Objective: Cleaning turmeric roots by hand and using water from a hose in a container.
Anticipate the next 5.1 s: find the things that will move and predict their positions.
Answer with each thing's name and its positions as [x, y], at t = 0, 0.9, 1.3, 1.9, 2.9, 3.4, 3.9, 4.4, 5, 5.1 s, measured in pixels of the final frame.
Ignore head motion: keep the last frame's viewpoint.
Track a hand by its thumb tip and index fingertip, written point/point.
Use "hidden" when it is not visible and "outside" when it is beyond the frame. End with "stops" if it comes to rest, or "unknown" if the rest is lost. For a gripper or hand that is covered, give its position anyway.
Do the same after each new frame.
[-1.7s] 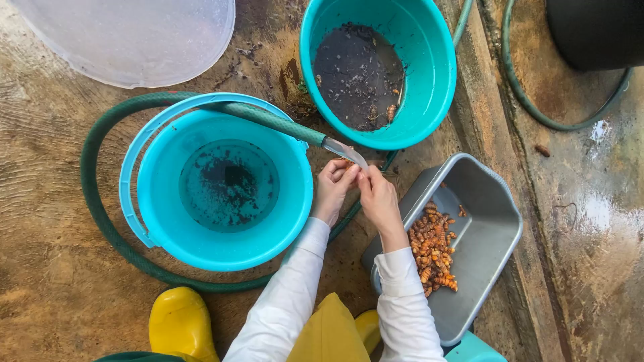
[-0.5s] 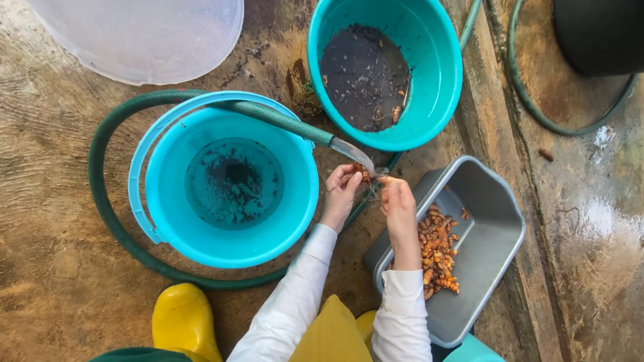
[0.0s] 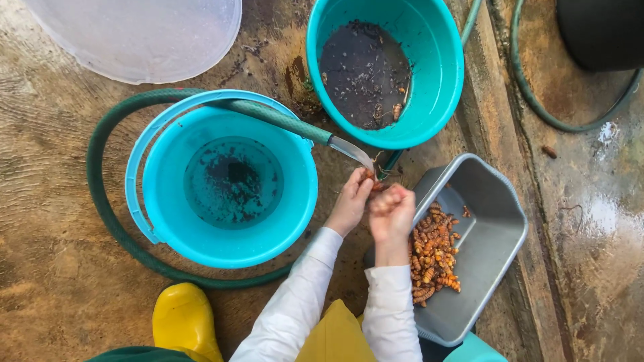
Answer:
small turmeric root: [372, 179] [360, 179] [364, 180] [359, 182] [353, 176] [362, 186] [368, 187] [364, 180] [358, 172] [357, 171]
left hand: [370, 181]/[375, 176] [360, 181]/[357, 177] [363, 183]/[359, 178] [353, 178]/[354, 180] [338, 168]/[342, 172] [355, 174]/[360, 192] [358, 176]/[363, 192] [368, 171]/[369, 178] [364, 176]/[362, 170] [364, 175]/[360, 172]
right hand: [400, 188]/[399, 201] [368, 171]/[365, 168] [371, 187]/[372, 184] [376, 183]/[374, 184] [350, 187]/[343, 170] [369, 188]/[364, 189] [377, 189]/[373, 191] [385, 162]/[384, 165] [366, 172]/[366, 160] [372, 168]/[369, 160]

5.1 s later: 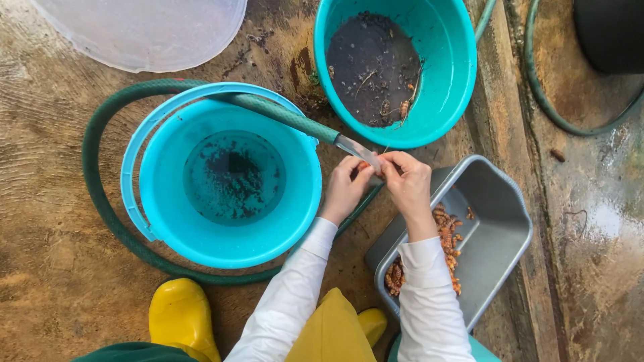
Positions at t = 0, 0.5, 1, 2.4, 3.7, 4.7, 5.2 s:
small turmeric root: [363, 166] [359, 167] [383, 185] [355, 170] [361, 165] [361, 171] [365, 170]
left hand: [370, 171]/[366, 167] [362, 169]/[358, 163] [364, 166]/[371, 169] [348, 160]/[360, 174] [356, 159]/[362, 163] [360, 169]/[371, 172] [353, 160]/[368, 172]
right hand: [379, 164]/[376, 156] [373, 166]/[374, 164] [389, 180]/[384, 172] [383, 148]/[379, 135] [367, 168]/[373, 157] [410, 134]/[407, 115] [377, 172]/[377, 167]

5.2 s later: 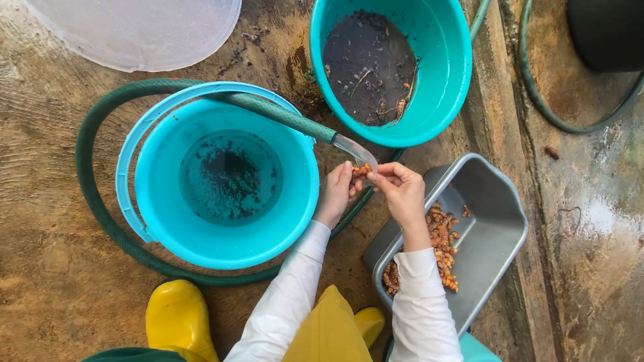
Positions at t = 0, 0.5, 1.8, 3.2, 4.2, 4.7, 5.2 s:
small turmeric root: [360, 172] [364, 179] [408, 190] hidden [376, 184] [371, 181] hidden
left hand: [349, 163]/[363, 174] [362, 171]/[359, 177] [365, 155]/[391, 153] [348, 161]/[356, 163] [379, 164]/[380, 163] [360, 173]/[365, 164] [362, 196]/[378, 173]
right hand: [372, 174]/[373, 169] [368, 174]/[373, 173] [416, 188]/[410, 171] [364, 169]/[365, 176] [387, 185]/[381, 175] [383, 186]/[381, 175] [454, 235]/[460, 225]

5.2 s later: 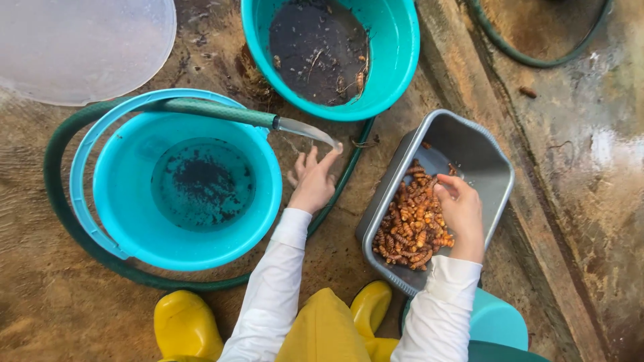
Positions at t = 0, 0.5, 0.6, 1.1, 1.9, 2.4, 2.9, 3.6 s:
gray rectangular tub: [439, 204] [439, 204] [439, 204] [423, 214] [411, 202] [399, 199] [388, 188] [372, 170]
pile of turmeric roots: [413, 219] [413, 219] [413, 219] [409, 219] [387, 212] [372, 211] [357, 197] [345, 171]
green garden hose: [89, 115] [89, 115] [89, 115] [89, 115] [89, 115] [89, 115] [89, 115] [150, 81]
left hand: [329, 175]/[337, 148] [310, 185]/[300, 186] [287, 180]/[268, 181] [291, 191]/[253, 159] [351, 214]/[347, 202] [335, 201]/[305, 193] [315, 180]/[308, 175] [144, 81]/[149, 60]
right hand: [435, 189]/[440, 177] [374, 167]/[384, 154] [394, 165]/[427, 153] [359, 235]/[371, 214] [453, 240]/[466, 239] [440, 240]/[444, 252] [415, 238]/[417, 249] [313, 198]/[343, 159]

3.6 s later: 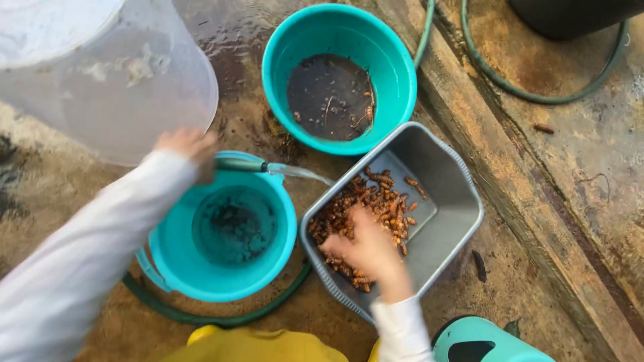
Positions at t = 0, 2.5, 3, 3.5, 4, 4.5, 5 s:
gray rectangular tub: [392, 219] [418, 224] [423, 248] [408, 239] [401, 268] [401, 268] [417, 283]
pile of turmeric roots: [367, 221] [387, 237] [388, 256] [374, 246] [362, 272] [362, 272] [377, 281]
green garden hose: [206, 163] [177, 195] [131, 196] [93, 231] [236, 230] [280, 239] [311, 264]
left hand: [202, 164]/[207, 149] [168, 212]/[159, 196] [114, 215]/[104, 210] [60, 258]/[41, 249] [221, 327]/[193, 320] outside outside
right hand: [326, 245]/[353, 210] outside [441, 301]/[465, 304] [429, 293]/[451, 292] [440, 269]/[449, 263] outside outside/[371, 327]

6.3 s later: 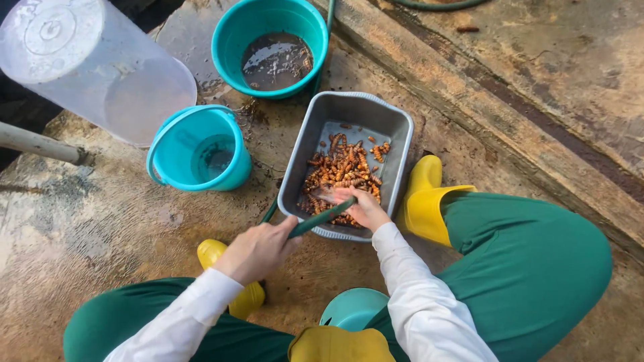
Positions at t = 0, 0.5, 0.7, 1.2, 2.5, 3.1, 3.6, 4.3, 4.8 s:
pile of turmeric roots: [342, 176] [343, 179] [343, 180] [348, 179] [358, 179] stops
green garden hose: [306, 225] [306, 221] [308, 225] [298, 208] [302, 215] [302, 224] [309, 230] [309, 231] [306, 239]
turquoise bucket with handle: [201, 150] [201, 150] [201, 150] [201, 150] [207, 157] [216, 174] [237, 238] [227, 206] [238, 190]
left hand: [299, 239]/[291, 229] [301, 232]/[293, 222] [302, 237]/[295, 227] [293, 218]/[282, 212] [243, 165]/[244, 164] [215, 192]/[218, 189] [223, 209]/[227, 207] [220, 183]/[223, 185] [254, 232]/[260, 223]
right hand: [354, 187]/[342, 192] [348, 188]/[340, 192] [352, 199]/[353, 203] [349, 181]/[344, 185] [253, 185]/[243, 169] [252, 195]/[241, 178] [263, 204]/[257, 191] [266, 196]/[258, 183] [266, 199]/[260, 191]

